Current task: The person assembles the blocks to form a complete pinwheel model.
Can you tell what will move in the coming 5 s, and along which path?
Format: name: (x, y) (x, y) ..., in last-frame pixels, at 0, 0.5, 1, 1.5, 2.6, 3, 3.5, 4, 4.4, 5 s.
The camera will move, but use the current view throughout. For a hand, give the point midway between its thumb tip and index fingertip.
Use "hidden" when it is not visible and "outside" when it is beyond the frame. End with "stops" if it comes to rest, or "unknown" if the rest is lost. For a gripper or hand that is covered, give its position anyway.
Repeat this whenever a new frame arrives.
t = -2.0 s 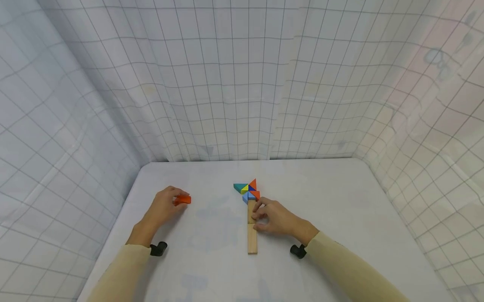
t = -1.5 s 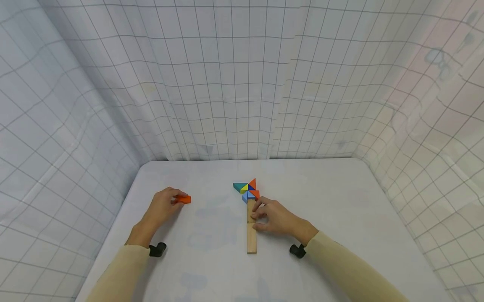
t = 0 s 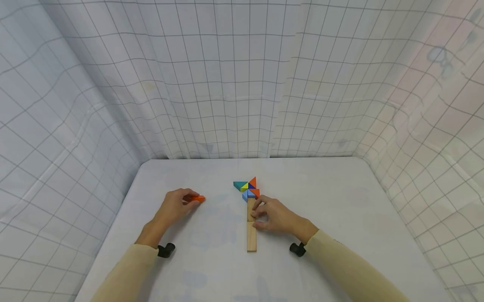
orange triangular block: (198, 199) (208, 199) (217, 201) (230, 202) (234, 205) (237, 202) stops
left hand: (191, 199) (200, 200) (209, 200) (222, 200) (226, 204) (230, 202) (231, 198) (232, 197) (230, 199) (231, 202)

